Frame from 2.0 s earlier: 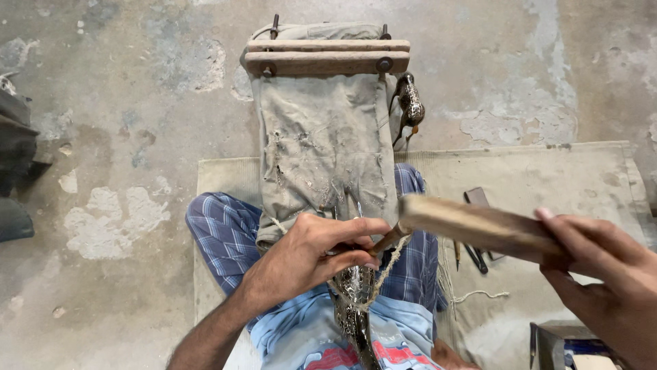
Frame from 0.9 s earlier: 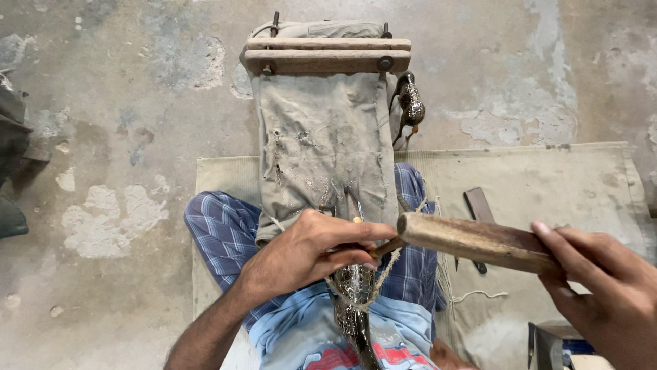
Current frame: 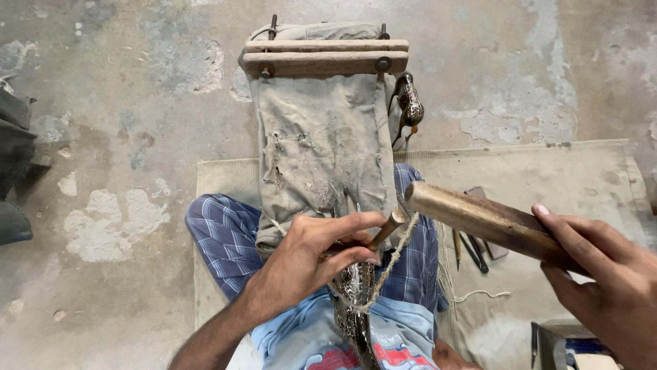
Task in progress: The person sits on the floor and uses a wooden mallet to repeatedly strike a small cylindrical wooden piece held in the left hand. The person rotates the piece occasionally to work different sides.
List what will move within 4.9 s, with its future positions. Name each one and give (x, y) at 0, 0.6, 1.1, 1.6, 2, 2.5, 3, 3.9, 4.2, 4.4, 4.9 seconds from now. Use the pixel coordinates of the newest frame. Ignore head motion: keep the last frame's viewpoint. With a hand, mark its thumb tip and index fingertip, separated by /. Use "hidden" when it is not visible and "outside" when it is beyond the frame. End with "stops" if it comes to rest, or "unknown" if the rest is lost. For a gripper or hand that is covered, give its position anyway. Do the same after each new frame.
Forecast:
wooden mallet stick: (500, 226) (480, 223) (503, 192) (495, 195) (481, 220) (508, 215) (541, 205) (543, 213) (514, 230) (536, 210) (540, 178)
small cylindrical punch: (384, 232) (369, 218) (335, 201) (387, 229) (384, 229) (387, 229) (389, 229) (392, 230) (394, 230) (395, 229) (385, 216)
left hand: (372, 257)/(385, 217) (359, 239)/(367, 197) (338, 228)/(336, 184) (371, 258)/(388, 218) (369, 252)/(385, 214) (369, 254)/(385, 216) (370, 255)/(387, 218) (371, 255)/(393, 214) (372, 256)/(394, 215) (371, 256)/(395, 214) (371, 245)/(384, 205)
right hand: (546, 262)/(544, 207) (532, 247)/(521, 209) (517, 200)/(491, 178) (536, 233)/(536, 177) (542, 259)/(540, 192) (546, 261)/(548, 197) (539, 264)/(543, 200) (540, 261)/(551, 205) (544, 265)/(552, 215) (539, 262)/(547, 208) (542, 236)/(556, 175)

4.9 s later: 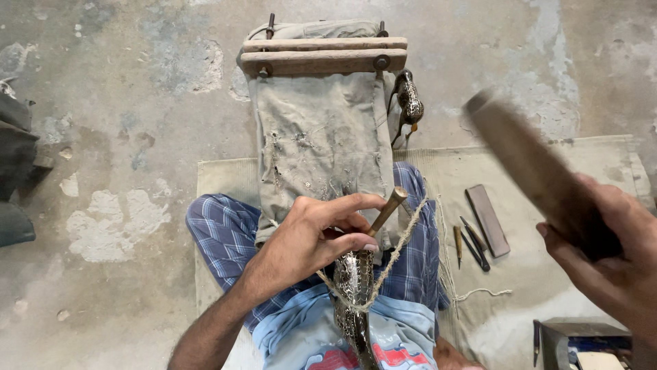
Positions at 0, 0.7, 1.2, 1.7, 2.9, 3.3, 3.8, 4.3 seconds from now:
wooden mallet stick: (542, 175) (496, 198) (514, 184) (492, 213) (494, 220) (486, 220) (475, 204) (499, 177)
small cylindrical punch: (385, 214) (383, 214) (385, 211) (385, 213) (390, 216) (389, 216) (383, 202) (383, 195)
left hand: (371, 243)/(384, 202) (370, 242)/(384, 200) (369, 241)/(384, 201) (370, 242)/(386, 200) (370, 245)/(391, 204) (370, 241)/(391, 202) (369, 230)/(384, 190) (376, 228)/(384, 188)
right hand: (545, 233)/(559, 172) (545, 237)/(529, 177) (544, 242)/(540, 175) (547, 252)/(543, 181) (540, 264)/(538, 203) (528, 252)/(533, 196) (531, 248)/(504, 195) (528, 220)/(531, 163)

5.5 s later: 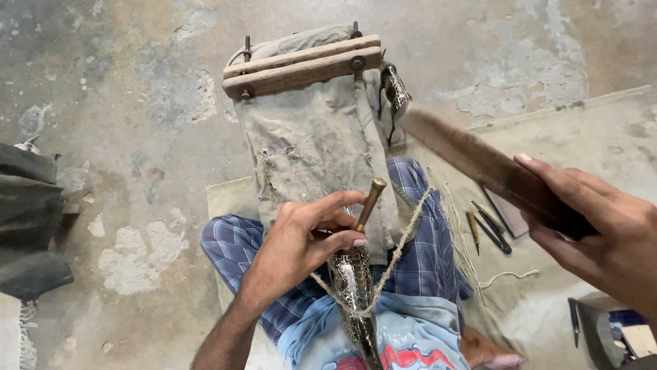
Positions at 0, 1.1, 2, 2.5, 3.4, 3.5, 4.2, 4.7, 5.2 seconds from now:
wooden mallet stick: (496, 172) (489, 252) (447, 234) (504, 225) (519, 228) (469, 243) (468, 243) (483, 237) (490, 233)
small cylindrical punch: (369, 206) (402, 247) (415, 258) (416, 254) (416, 260) (416, 260) (417, 261) (419, 262) (416, 252)
left hand: (360, 238)/(367, 196) (391, 274)/(402, 231) (398, 282)/(412, 248) (397, 275)/(412, 245) (392, 282)/(416, 251) (391, 280)/(419, 250) (394, 280)/(417, 251) (391, 279)/(418, 250) (394, 276)/(412, 245)
right hand: (537, 226)/(517, 165) (431, 252)/(443, 249) (447, 258)/(456, 237) (460, 251)/(471, 244) (462, 252)/(471, 241) (464, 253)/(475, 234) (463, 252)/(472, 234) (462, 250)/(469, 239) (467, 249)/(475, 233)

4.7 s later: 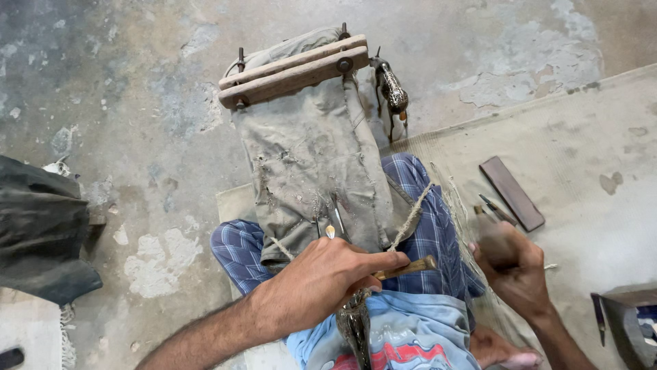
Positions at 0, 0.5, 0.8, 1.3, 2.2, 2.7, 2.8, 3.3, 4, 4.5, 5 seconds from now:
wooden mallet stick: (497, 238) (500, 234) (521, 226) (519, 225) (484, 234) (470, 235) (548, 214) (522, 226) (489, 235) (540, 237) (466, 226)
small cylindrical punch: (407, 268) (403, 259) (402, 257) (401, 257) (399, 256) (400, 254) (399, 252) (400, 255) (402, 255) (406, 257) (396, 252)
left hand: (378, 285)/(406, 256) (380, 283)/(400, 251) (380, 281)/(399, 248) (379, 282)/(397, 250) (379, 280)/(397, 247) (376, 279)/(395, 245) (377, 277)/(394, 243) (371, 278)/(394, 244) (363, 279)/(397, 247) (359, 277)/(401, 248) (378, 277)/(396, 243)
right hand: (474, 252)/(482, 241) (476, 251)/(483, 235) (478, 251)/(485, 236) (471, 253)/(477, 238) (478, 249)/(483, 227) (488, 242)/(490, 222) (483, 247)/(496, 226) (486, 239)/(495, 230) (485, 253)/(486, 230) (484, 254)/(493, 238) (483, 258)/(485, 221)

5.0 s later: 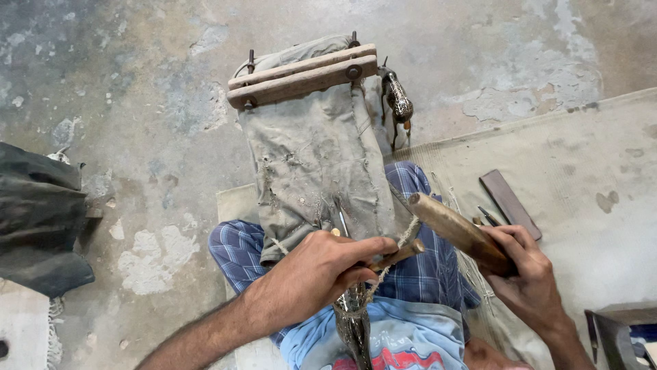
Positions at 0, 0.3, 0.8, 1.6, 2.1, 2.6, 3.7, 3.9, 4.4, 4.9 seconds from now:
wooden mallet stick: (464, 234) (536, 223) (524, 225) (472, 229) (468, 223) (510, 216) (478, 229) (465, 231) (513, 214) (516, 216)
small cylindrical punch: (398, 256) (400, 254) (401, 253) (395, 242) (395, 241) (400, 240) stops
left hand: (380, 280)/(398, 247) (378, 279)/(397, 247) (379, 277)/(399, 245) (375, 266)/(391, 229) stops
right hand: (480, 266)/(483, 230) (485, 260)/(495, 229) (480, 262)/(488, 236) (480, 264)/(482, 228) (466, 259)/(480, 230) (480, 255)/(499, 222) (489, 256)/(499, 225) (487, 256)/(490, 224) (483, 256)/(492, 228) (487, 252)/(500, 237)

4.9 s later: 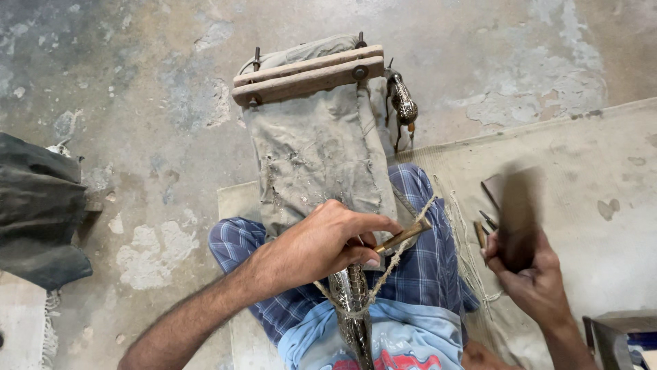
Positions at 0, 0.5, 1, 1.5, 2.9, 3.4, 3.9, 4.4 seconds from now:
wooden mallet stick: (518, 220) (475, 230) (500, 225) (471, 233) (475, 229) (519, 211) (482, 221) (469, 225)
right hand: (489, 255)/(503, 240) (491, 261)/(497, 230) (495, 256)/(502, 225) (491, 262)/(494, 227) (469, 256)/(480, 235) (480, 241)/(494, 231) (480, 254)/(490, 235) (478, 259)/(486, 228)

